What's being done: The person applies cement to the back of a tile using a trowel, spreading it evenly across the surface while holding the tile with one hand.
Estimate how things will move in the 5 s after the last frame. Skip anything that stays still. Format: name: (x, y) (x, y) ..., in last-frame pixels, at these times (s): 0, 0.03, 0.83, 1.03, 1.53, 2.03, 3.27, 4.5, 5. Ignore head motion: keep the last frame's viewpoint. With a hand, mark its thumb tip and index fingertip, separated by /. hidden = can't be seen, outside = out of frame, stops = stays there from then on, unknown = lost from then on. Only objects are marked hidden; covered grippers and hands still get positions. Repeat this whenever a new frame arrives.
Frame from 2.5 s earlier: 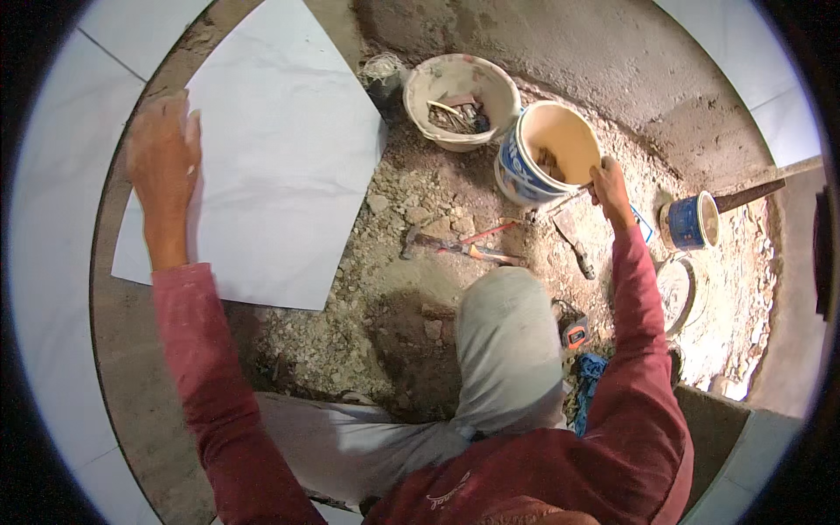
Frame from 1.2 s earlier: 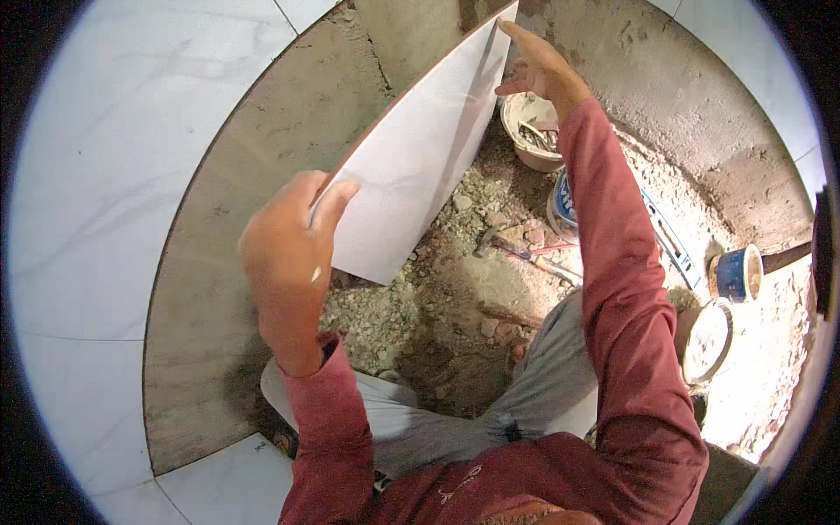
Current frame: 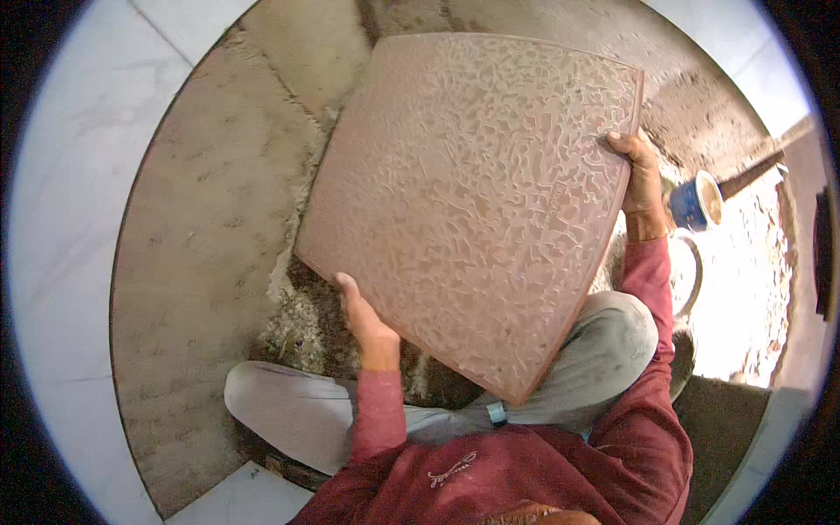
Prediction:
large square tile with white face and pink textured back: (472, 197) (474, 193) (479, 186) (508, 183) (498, 168) (497, 183) (504, 179) stops
cement-coated bucket with wire handle: (681, 357) (681, 357) (681, 357) (681, 357) (681, 357) (681, 357) (681, 357) hidden (387, 79)
trowel with wooden handle: hidden hidden (675, 338) (675, 338) (675, 342) (676, 345) (709, 290) hidden outside
left hand: (342, 271)/(357, 262) (338, 265)/(353, 257) (381, 105)/(382, 115) (437, 79)/(425, 86) (404, 81)/(402, 84) (408, 99)/(404, 106) (593, 147)/(588, 147) (596, 242)/(561, 166) (346, 94)/(334, 69)
right hand: (613, 139)/(599, 118) (619, 146)/(607, 124) (573, 269)/(573, 267) (578, 279)/(572, 276) (546, 286)/(541, 270) (667, 351)/(672, 346) (679, 316)/(688, 324) unknown

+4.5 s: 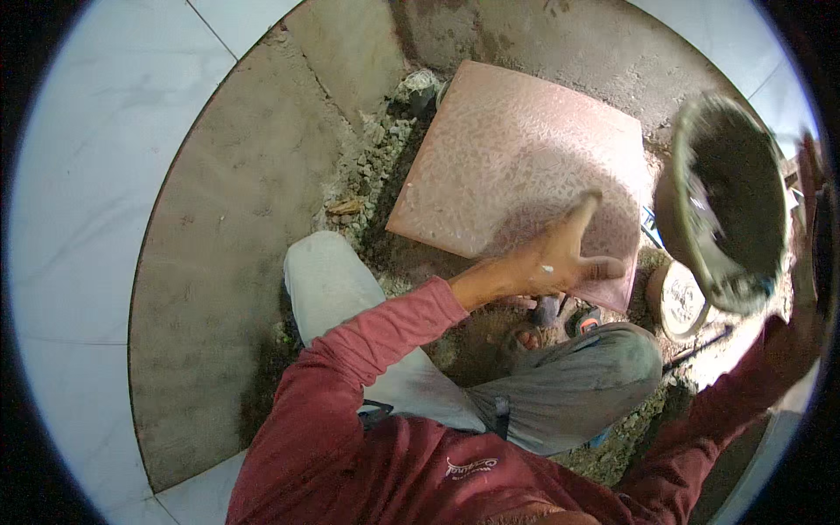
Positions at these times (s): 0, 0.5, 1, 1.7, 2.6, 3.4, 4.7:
cement-coated bucket with wire handle: hidden (413, 98) (355, 131) (366, 134) (366, 130) (369, 139) (380, 134)
trowel with wooden handle: hidden outside (291, 39) (388, 71) (404, 111) (382, 156) (370, 190)
left hand: (617, 273)/(589, 193) (392, 117)/(373, 82) (321, 146)/(308, 108) (321, 145)/(311, 109) (319, 144)/(313, 101) (314, 149)/(312, 105) (331, 149)/(327, 102)

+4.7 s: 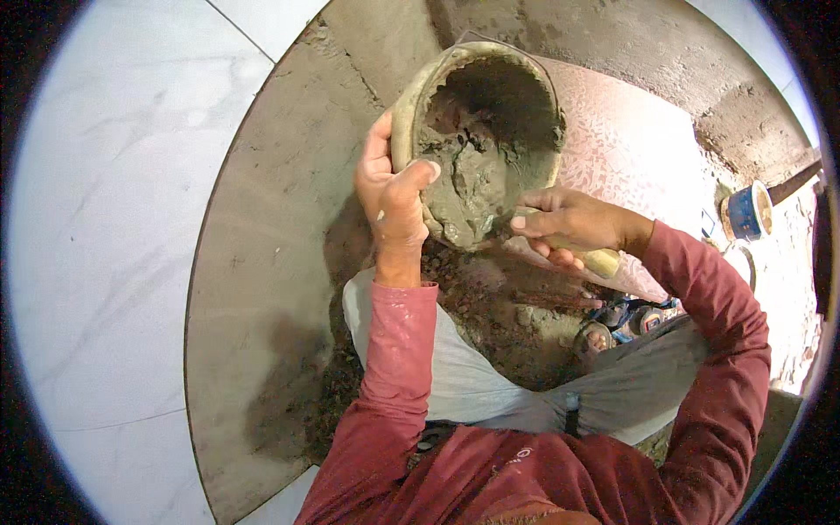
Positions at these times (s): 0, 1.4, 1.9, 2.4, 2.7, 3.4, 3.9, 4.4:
cement-coated bucket with wire handle: (478, 144) (455, 131) (479, 129) (476, 129) (476, 123) (493, 147) (490, 137) (444, 131)
trowel with wooden handle: (505, 220) (647, 124) (488, 97) (512, 174) (519, 146) (523, 170) (500, 203) (563, 92)
left hand: (431, 164)/(413, 106) (404, 157)/(375, 113) (424, 148)/(405, 97) (431, 148)/(411, 102) (433, 142)/(411, 99) (450, 153)/(442, 100) (435, 158)/(416, 105) (396, 156)/(368, 115)
right hand: (520, 223)/(531, 236) (673, 154)/(675, 143) (539, 128)/(532, 118) (535, 193)/(543, 193) (565, 162)/(569, 162) (554, 192)/(550, 178) (518, 204)/(521, 216) (594, 115)/(585, 125)

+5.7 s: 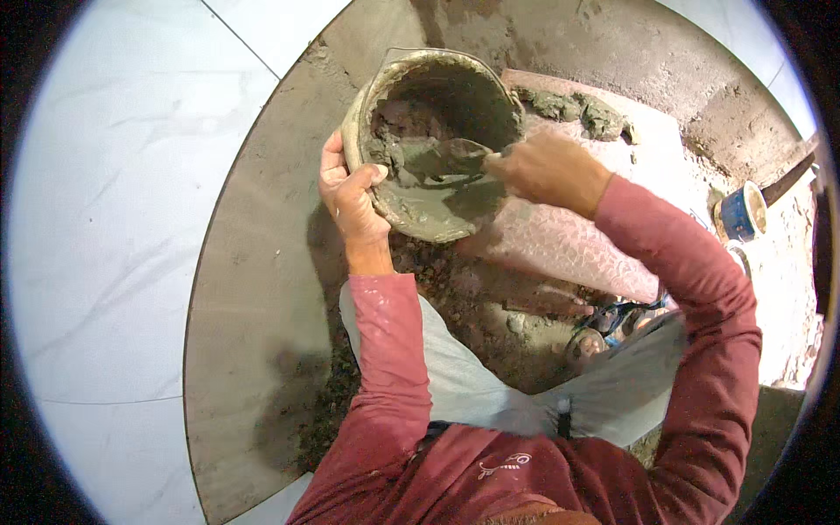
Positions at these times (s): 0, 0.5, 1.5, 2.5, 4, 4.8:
cement-coated bucket with wire handle: (433, 144) (431, 151) (438, 139) (457, 126) (443, 123) (460, 120)
trowel with wooden handle: (466, 159) (465, 164) (486, 97) (476, 164) (477, 134) (468, 191)
left hand: (380, 165)/(356, 122) (382, 166)/(362, 125) (396, 156)/(374, 113) (400, 156)/(371, 116) (389, 155)/(361, 115) (401, 160)/(370, 111)
right hand: (514, 165)/(511, 160) (511, 168)/(503, 162) (512, 127)/(514, 124) (510, 174)/(513, 192) (521, 147)/(525, 141) (485, 197)/(491, 223)

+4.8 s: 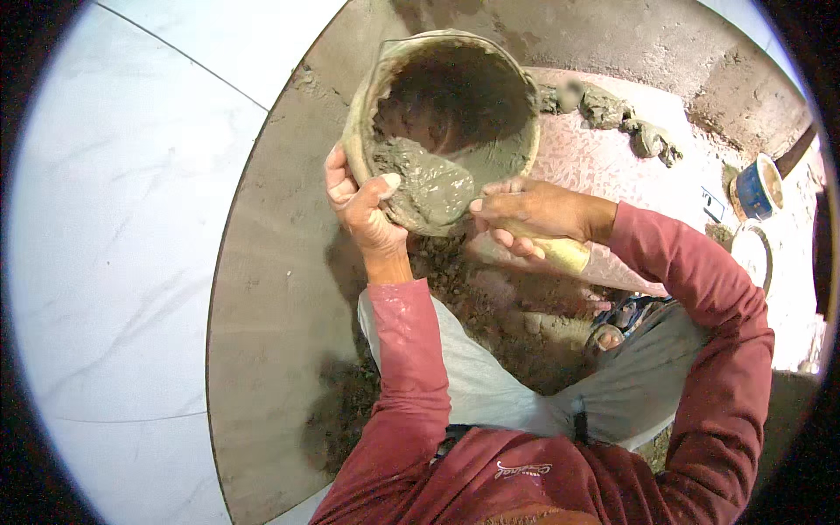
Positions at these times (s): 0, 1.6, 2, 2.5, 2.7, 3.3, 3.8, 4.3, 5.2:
cement-coated bucket with wire handle: (442, 133) (448, 134) (436, 121) (443, 134) (449, 123) (455, 138) (463, 127) (450, 131) (417, 138)
trowel with wooden handle: (459, 201) (456, 141) (433, 111) (464, 157) (462, 66) (485, 159) (474, 81) (476, 138) (447, 170)
left hand: (389, 180)/(355, 136) (399, 164)/(370, 131) (385, 168)/(355, 135) (382, 166)/(354, 133) (390, 163)/(362, 128) (395, 165)/(370, 130) (418, 157)/(389, 120) (407, 151)/(378, 121) (382, 179)/(355, 136)
right hand: (475, 206)/(486, 230) (508, 166)/(516, 152) (458, 154)/(465, 144) (501, 166)/(504, 152) (500, 106)/(504, 100) (523, 167)/(521, 153) (522, 122)/(516, 109) (519, 147)/(511, 135) (463, 213)/(470, 209)

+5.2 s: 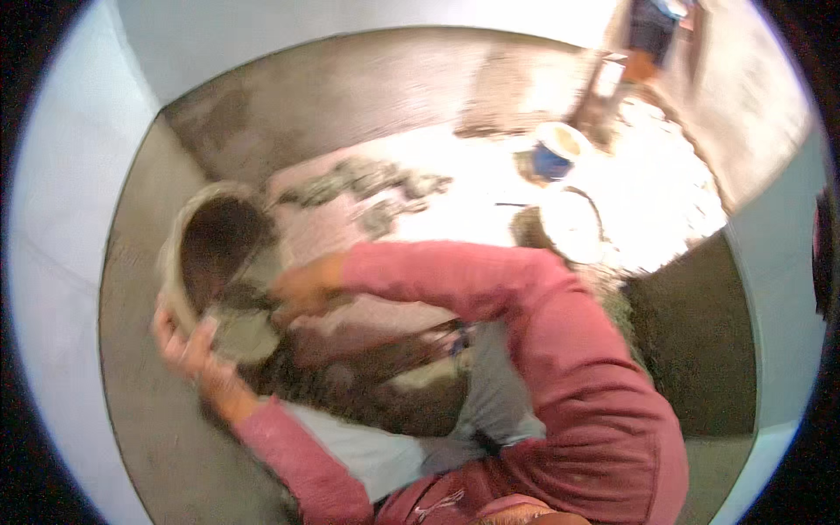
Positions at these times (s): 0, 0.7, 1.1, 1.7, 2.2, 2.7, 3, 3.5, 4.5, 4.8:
large square tile with white face and pink textured back: (381, 230) (381, 230) (381, 230) (381, 230) (381, 230) (381, 230) (387, 263) (373, 265) stops
cement-coated bucket with wire handle: (223, 273) (198, 280) (197, 246) (570, 190) (648, 304) (627, 366) (627, 366) (627, 366) hidden hidden
trowel with wooden handle: (256, 297) (320, 198) (428, 192) (678, 198) (701, 321) (684, 365) (561, 262) (447, 185) (448, 186) (452, 173)
left hand: (203, 329)/(170, 294) (178, 322)/(149, 311) (173, 309)/(137, 286) (541, 197)/(508, 129) (500, 128)/(475, 105) (453, 395)/(460, 410) (350, 382)/(362, 378) (324, 382)/(322, 369) (356, 372)/(351, 360) (356, 371)/(353, 359)
right hand: (283, 329)/(289, 322) (348, 243)/(336, 219) (450, 224)/(452, 206) (662, 241)/(651, 224) (687, 333)/(688, 325) (678, 369)/(684, 365) (594, 289)/(592, 282) (490, 198)/(489, 188) (482, 194)/(479, 187) (478, 180)/(481, 179)

